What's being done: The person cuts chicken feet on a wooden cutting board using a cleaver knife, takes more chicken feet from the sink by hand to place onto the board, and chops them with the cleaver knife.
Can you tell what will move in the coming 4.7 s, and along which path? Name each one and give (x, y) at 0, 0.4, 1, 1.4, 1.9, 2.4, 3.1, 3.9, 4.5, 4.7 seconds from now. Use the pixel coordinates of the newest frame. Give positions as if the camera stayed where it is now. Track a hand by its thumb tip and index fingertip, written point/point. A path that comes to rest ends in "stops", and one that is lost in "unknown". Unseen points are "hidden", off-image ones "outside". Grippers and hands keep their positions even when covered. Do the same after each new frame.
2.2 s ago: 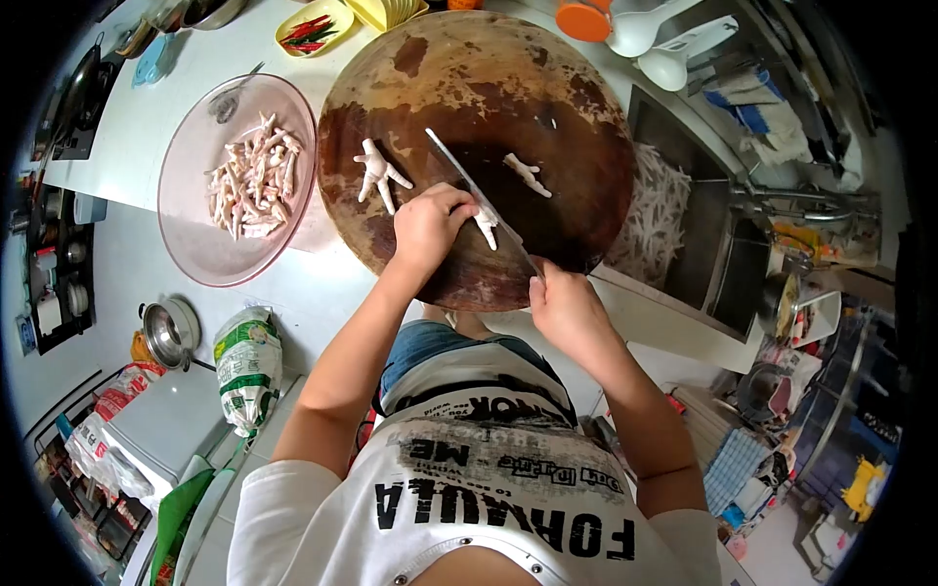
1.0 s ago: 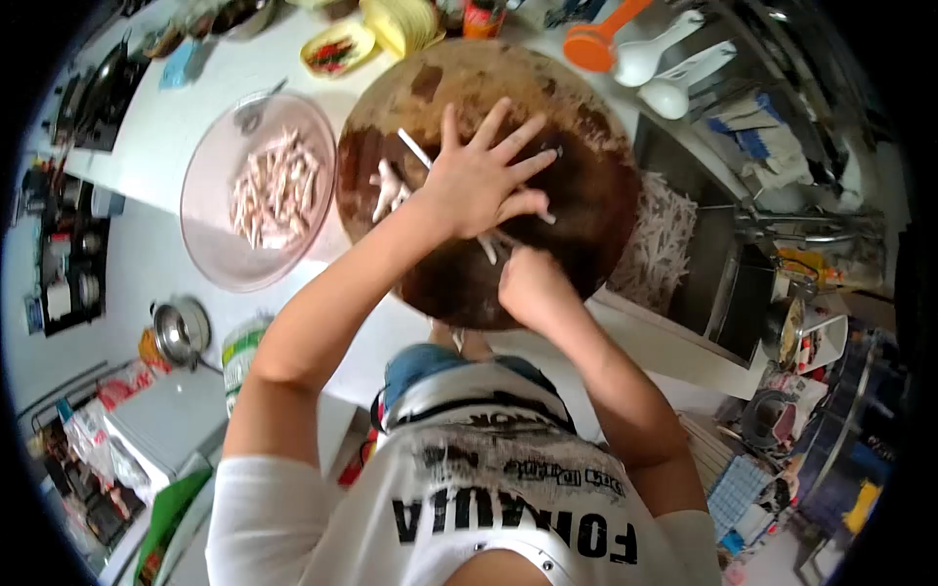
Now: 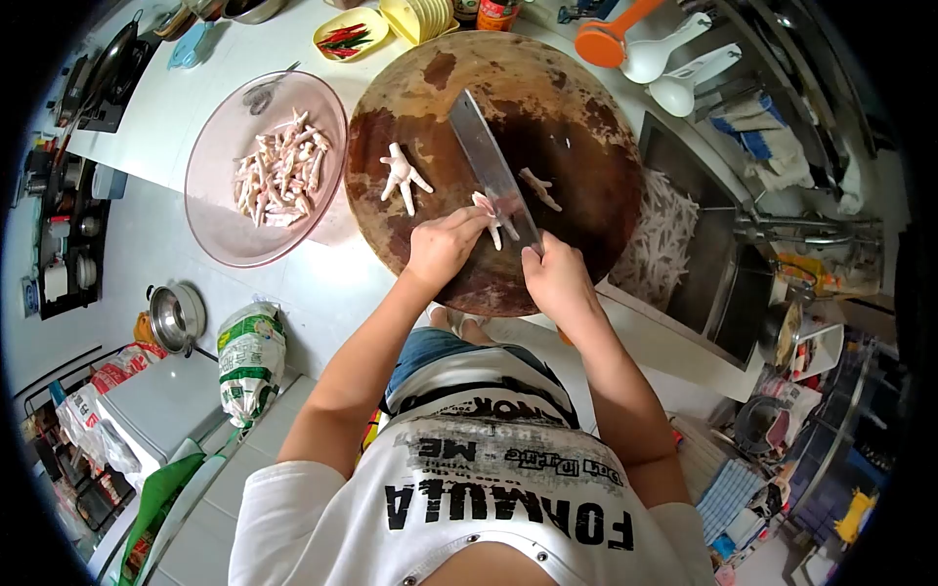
cleaver with wooden handle: (498, 179) (510, 176) (491, 179) (484, 177) (502, 214) (522, 217) (639, 231) (609, 211) (592, 223) (574, 220)
partly cut chicken foot: (492, 218) (483, 216) (483, 216) (483, 226) (473, 211) (462, 201) (539, 224) (427, 163) hidden hidden
chicken foot: (400, 173) (400, 173) (400, 173) (400, 173) (400, 173) (400, 173) (400, 173) (479, 197) (536, 218) (538, 217)
left hand: (481, 230)/(488, 221) (472, 225)/(475, 215) (432, 219)/(433, 209) (475, 216)/(474, 205) (477, 167)/(475, 152) (466, 217)/(468, 207) (530, 226)/(552, 202) (436, 173)/(415, 172) (532, 200)/(514, 208) (532, 213)/(520, 212)
right hand: (527, 249)/(534, 252) (535, 244)/(543, 250) (528, 249)/(535, 256) (517, 246)/(526, 257) (518, 252)/(525, 259) (547, 276)/(556, 292) (637, 293)/(635, 313) (621, 269)/(616, 284) (600, 291)/(599, 302) (589, 291)/(587, 290)

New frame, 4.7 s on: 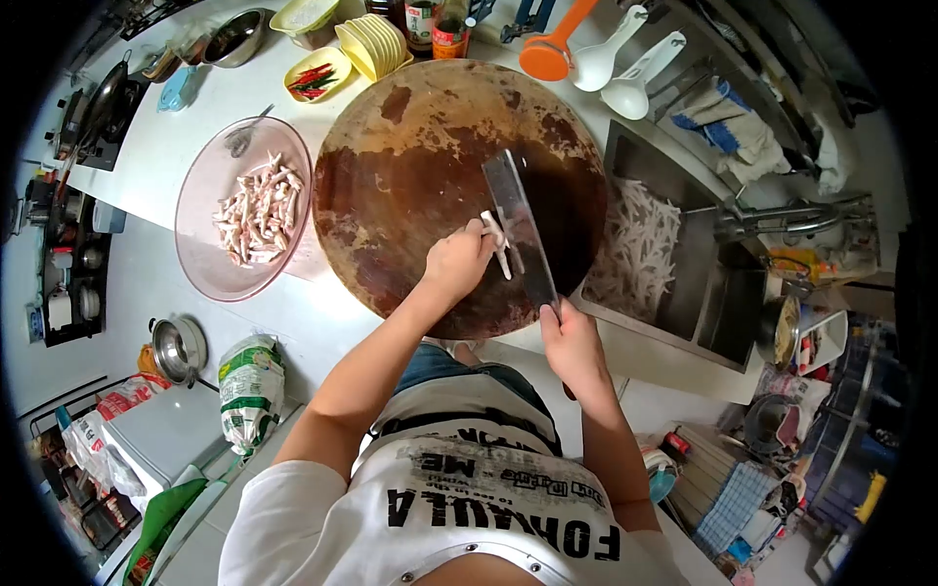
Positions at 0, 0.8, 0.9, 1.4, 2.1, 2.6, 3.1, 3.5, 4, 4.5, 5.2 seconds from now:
cleaver with wooden handle: (525, 239) (510, 220) (507, 218) (503, 183) (523, 228) (504, 236) (499, 242) (461, 215) (517, 210) (498, 250) (589, 239)
chicken foot: (495, 239) (499, 243) (499, 242) (498, 235) (495, 240) (483, 246) (479, 249) (482, 250) (501, 238) (474, 256) (475, 261)
left hand: (488, 235)/(478, 235) (493, 237)/(481, 240) (492, 236)/(482, 240) (495, 226)/(483, 231) (485, 236)/(472, 240) (470, 243)/(462, 237) (463, 250)/(464, 240) (461, 252)/(460, 242) (492, 240)/(485, 241) (454, 257)/(458, 247) (467, 264)/(471, 222)
right hand: (544, 308)/(545, 307) (531, 286)/(535, 291) (530, 282)/(534, 286) (524, 243)/(533, 262) (547, 285)/(556, 305) (531, 308)/(539, 319) (520, 309)/(528, 321) (494, 281)/(505, 291) (530, 295)/(532, 294) (519, 311)/(528, 327) (597, 305)/(599, 333)

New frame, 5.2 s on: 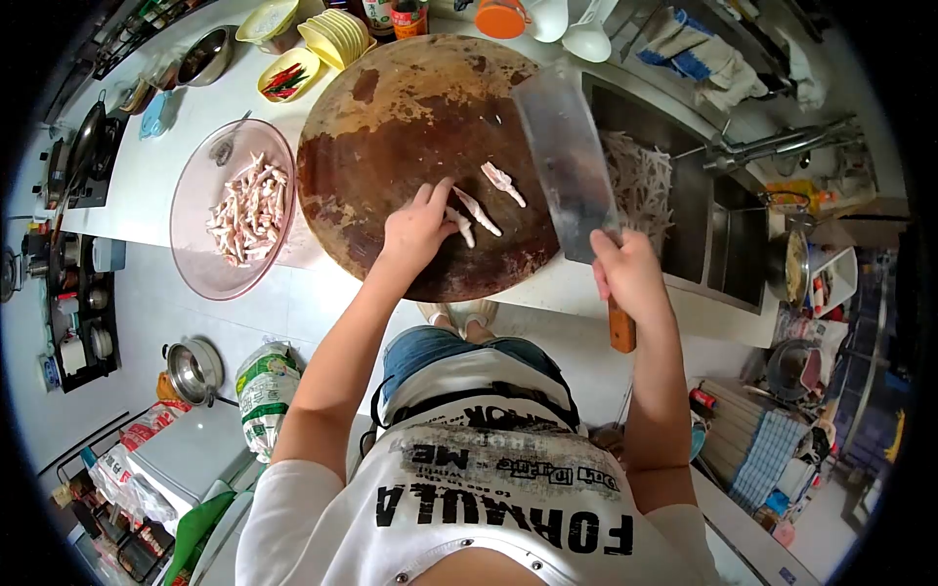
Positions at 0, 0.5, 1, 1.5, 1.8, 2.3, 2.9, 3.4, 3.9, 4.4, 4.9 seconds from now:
cleaver with wooden handle: (570, 176) (582, 167) (464, 129) (473, 138) (427, 153) (413, 159) stops
chicken foot: (462, 218) (516, 202) (225, 211) hidden hidden hidden hidden hidden hidden hidden hidden
handful of chicken feet: hidden hidden hidden hidden hidden hidden (614, 198) (668, 173) (696, 192) (699, 194) (553, 100)
left hand: (454, 222)/(451, 180) (491, 202)/(501, 191) (242, 201)/(230, 195) (381, 195)/(383, 174) (243, 210)/(238, 197) (602, 224)/(613, 203) (615, 193)/(599, 187) (669, 191)/(658, 188) (692, 201)/(683, 203) (686, 199)/(674, 203) (531, 100)/(536, 97)
right hand: (588, 237)/(596, 267) (593, 214)/(593, 241) (485, 184)/(496, 181) (482, 200)/(502, 174) (451, 205)/(458, 185) (635, 212)/(632, 204) (625, 199)/(629, 207) (677, 193)/(671, 187) (697, 205)/(688, 199) (688, 201)/(675, 197) (548, 106)/(533, 89)

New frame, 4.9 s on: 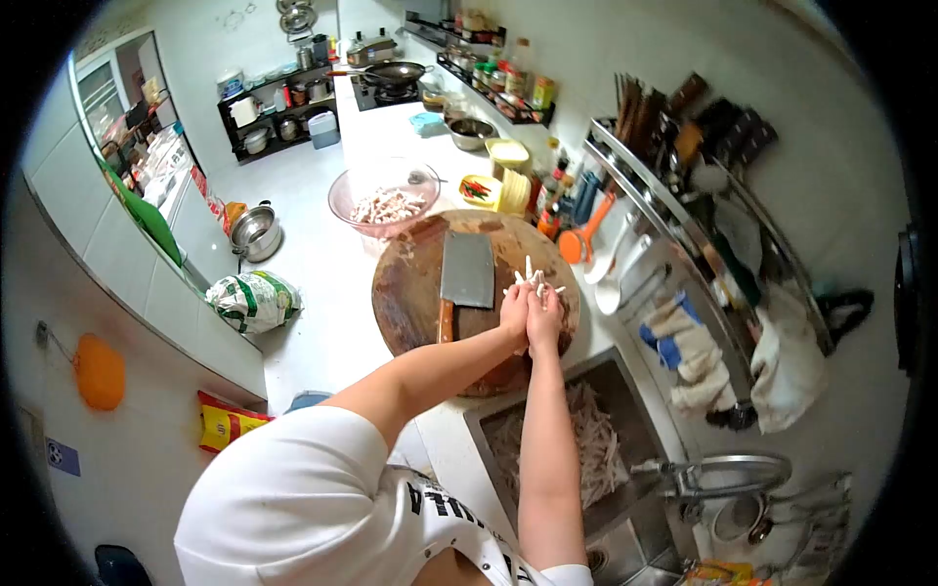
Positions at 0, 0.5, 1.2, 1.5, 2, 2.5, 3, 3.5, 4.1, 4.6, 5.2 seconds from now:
cleaver with wooden handle: (466, 277) (466, 277) (464, 292) (448, 299) (514, 321) (465, 302) (463, 301) (467, 282) (472, 268) (466, 277) (455, 301)
handful of chicken feet: (533, 283) (522, 256) (501, 230) stops
chicken foot: hidden hidden (511, 235) (506, 224) (441, 281) (447, 291) (447, 292) (449, 296) (447, 290) (444, 302) (436, 298)
left hand: (530, 283)/(538, 290) (521, 264)/(513, 261) (498, 255)/(506, 256) (488, 233)/(493, 232) (435, 276)/(434, 275) (446, 282)/(439, 284) (447, 286)/(440, 285) (448, 287)/(441, 285) (451, 281)/(442, 284) (442, 291)/(433, 292) (431, 292)/(425, 288)
right hand: (534, 292)/(541, 284) (522, 273)/(535, 260) (428, 304)/(436, 287) (421, 328)/(436, 308) (463, 335)/(464, 339) (427, 321)/(439, 321) (434, 317)/(448, 319) (446, 296)/(450, 302) (446, 284)/(452, 290) (440, 296)/(450, 299) (422, 315)/(431, 320)

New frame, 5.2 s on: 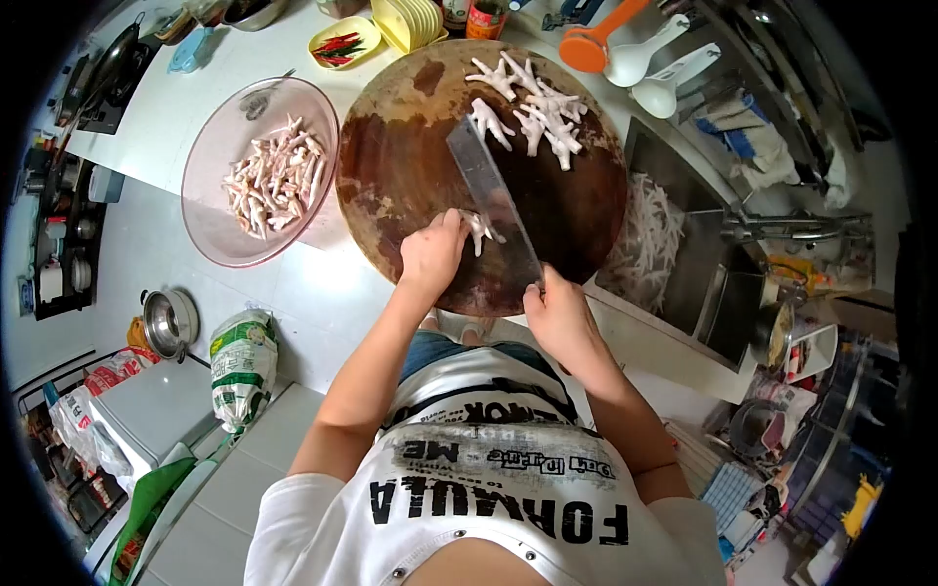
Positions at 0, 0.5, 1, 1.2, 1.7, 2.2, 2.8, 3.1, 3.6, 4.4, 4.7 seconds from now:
cleaver with wooden handle: (498, 209) (478, 202) (484, 188) (478, 191) (467, 204) (593, 176) (576, 173) (591, 182) (574, 200) (529, 231) (529, 223)
chicken foot: (478, 227) (474, 233) (488, 221) (481, 229) (474, 240) (495, 231) (387, 138) (403, 151) stops
chicken foot: (488, 122) (488, 122) (488, 122) (488, 122) (488, 122) (488, 122) (488, 122) (485, 114) (483, 226) (501, 227) (502, 218)
left hand: (467, 227)/(453, 227) (465, 227)/(455, 226) (478, 218)/(473, 220) (475, 219)/(469, 218) (460, 235)/(458, 232) (504, 232)/(496, 186) (452, 143)/(441, 114) (509, 145)/(491, 114) (475, 231)/(474, 205) (497, 231)/(482, 237) (499, 231)/(485, 236)
right hand: (532, 287)/(535, 276) (513, 277)/(519, 273) (518, 272)/(526, 273) (514, 269)/(519, 270) (509, 288)/(515, 288) (600, 263)/(594, 264) (584, 251)/(581, 260) (591, 259)/(592, 270) (584, 277)/(585, 290) (552, 301)/(552, 299) (545, 298)/(545, 299)

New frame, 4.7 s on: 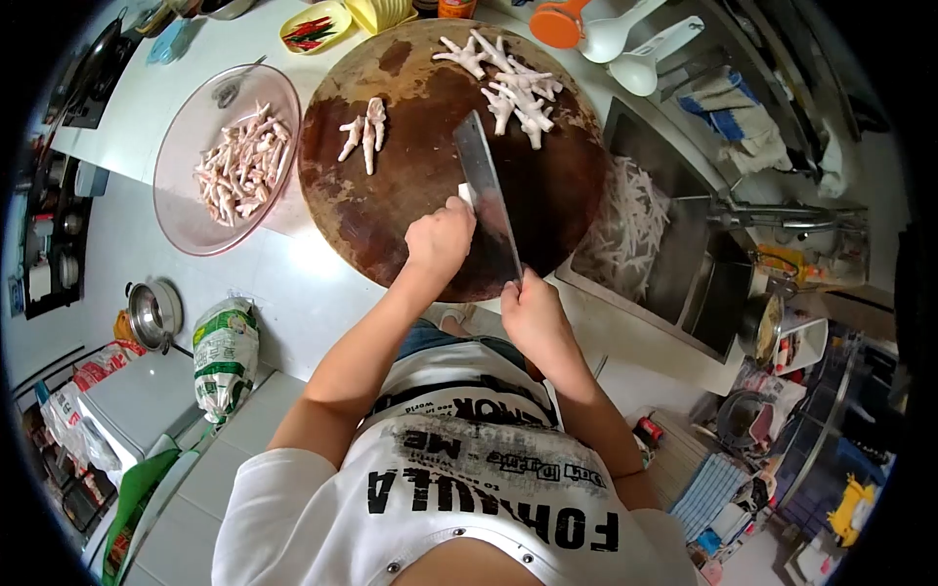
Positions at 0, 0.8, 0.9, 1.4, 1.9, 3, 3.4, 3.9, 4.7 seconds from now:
cleaver with wooden handle: (491, 204) (478, 158) (491, 153) (491, 194) (515, 199) (532, 202) (493, 223) (472, 224) (490, 193)
chicken foot: (466, 199) (479, 207) (491, 201) (468, 216) (460, 220) (458, 219) (462, 221) (461, 220) (464, 209)
left hand: (463, 212)/(449, 218) (473, 207)/(458, 212) (483, 206)/(467, 210) (464, 211)/(449, 217) (446, 221)/(443, 215) (348, 249)/(343, 236) (453, 213)/(454, 200) (454, 206)/(452, 201) (452, 198)/(452, 196)
right hand: (508, 282)/(509, 284) (506, 240)/(512, 242) (517, 246)/(520, 246) (521, 264)/(528, 272) (531, 282)/(529, 280) (542, 285)/(542, 287) (504, 302)/(506, 302) (500, 302)/(504, 292) (510, 267)/(513, 278)

